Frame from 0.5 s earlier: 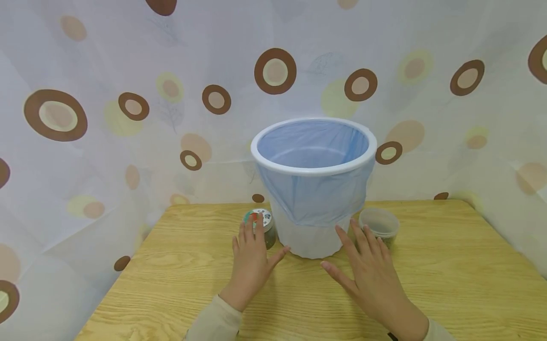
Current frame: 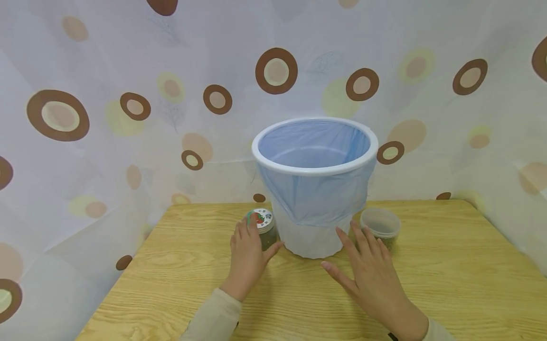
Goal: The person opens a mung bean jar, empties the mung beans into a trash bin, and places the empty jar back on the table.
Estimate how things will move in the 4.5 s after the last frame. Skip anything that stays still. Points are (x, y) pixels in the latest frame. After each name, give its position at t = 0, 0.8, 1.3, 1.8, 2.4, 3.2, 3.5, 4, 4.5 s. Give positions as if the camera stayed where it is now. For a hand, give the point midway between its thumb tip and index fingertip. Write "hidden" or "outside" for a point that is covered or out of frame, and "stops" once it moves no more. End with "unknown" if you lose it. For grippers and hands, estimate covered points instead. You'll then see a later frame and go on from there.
left hand: (274, 227) (262, 227) (261, 226) (262, 226) (264, 225) (265, 224) (264, 224) (262, 226) (263, 230)

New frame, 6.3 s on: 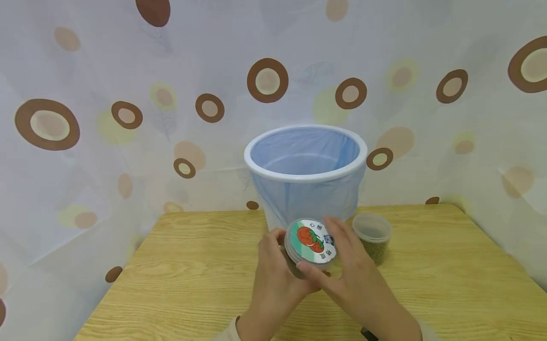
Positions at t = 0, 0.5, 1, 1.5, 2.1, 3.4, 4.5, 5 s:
clear plastic jar of mung beans: (303, 258) (304, 258) (305, 259) (307, 262) (309, 265) (310, 262) (311, 268) (310, 276)
jar lid with persimmon label: (311, 242) (314, 243) (314, 244) (316, 245) (317, 247) (319, 247) (319, 250) (319, 255)
left hand: (311, 251) (315, 252) (316, 253) (312, 255) (314, 256) (319, 254) (315, 256) (315, 261)
right hand: (317, 238) (316, 239) (315, 239) (317, 240) (318, 243) (319, 240) (317, 243) (316, 249)

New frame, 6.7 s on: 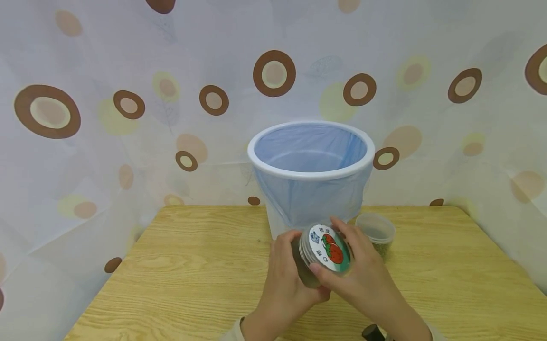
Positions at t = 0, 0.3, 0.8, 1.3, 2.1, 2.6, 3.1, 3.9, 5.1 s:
clear plastic jar of mung beans: (315, 261) (314, 261) (314, 261) (308, 254) (288, 238) (284, 235) stops
jar lid with persimmon label: (328, 248) (330, 249) (334, 247) (339, 236) (346, 239) (337, 250) (328, 269) (317, 280) (309, 283)
left hand: (320, 257) (322, 257) (323, 257) (315, 250) (293, 236) (288, 233) stops
right hand: (325, 239) (326, 239) (329, 237) (342, 226) (344, 228) (338, 239) (330, 259) (321, 273) (312, 275)

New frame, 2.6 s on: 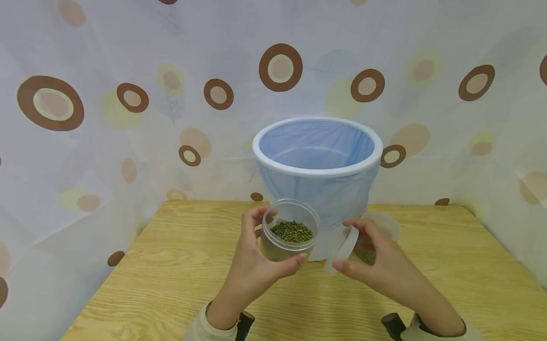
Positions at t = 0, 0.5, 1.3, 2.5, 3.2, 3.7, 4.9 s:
jar lid with persimmon label: (343, 249) (332, 267) (321, 278) (312, 280) (313, 283) (312, 286) (311, 289)
right hand: (343, 237) (334, 257) (325, 271) (315, 273) (318, 276) (319, 280) (318, 287)

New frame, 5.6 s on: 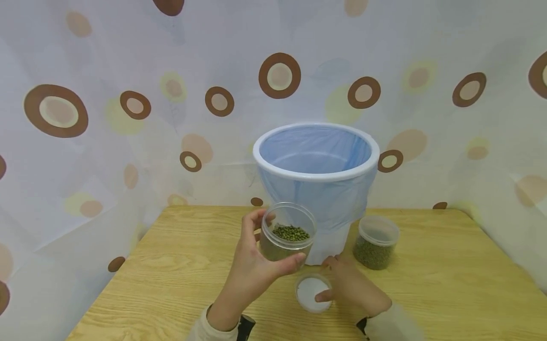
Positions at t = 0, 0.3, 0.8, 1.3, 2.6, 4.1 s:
clear plastic jar of mung beans: (287, 235) (287, 234) (284, 234) (284, 236) (284, 239) (271, 225)
left hand: (292, 230) (293, 228) (290, 226) (290, 228) (289, 229) (277, 218)
right hand: (324, 279) (332, 270) (349, 248) (366, 209) (373, 130) (372, 139)

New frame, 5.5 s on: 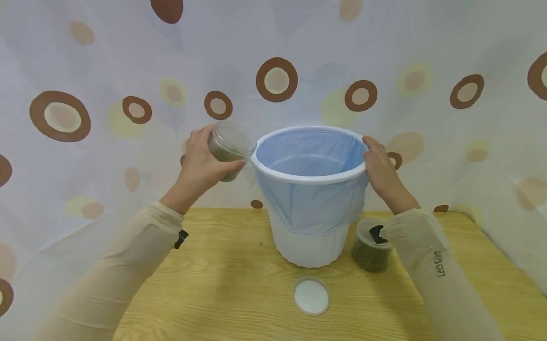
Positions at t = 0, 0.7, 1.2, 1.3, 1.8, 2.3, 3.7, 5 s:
clear plastic jar of mung beans: (230, 150) (247, 130) (258, 127) (259, 127) (267, 126) (271, 128) (277, 132) (278, 133)
left hand: (240, 146) (256, 131) (267, 128) (270, 128) (277, 128) (281, 131) (286, 135) (287, 135)

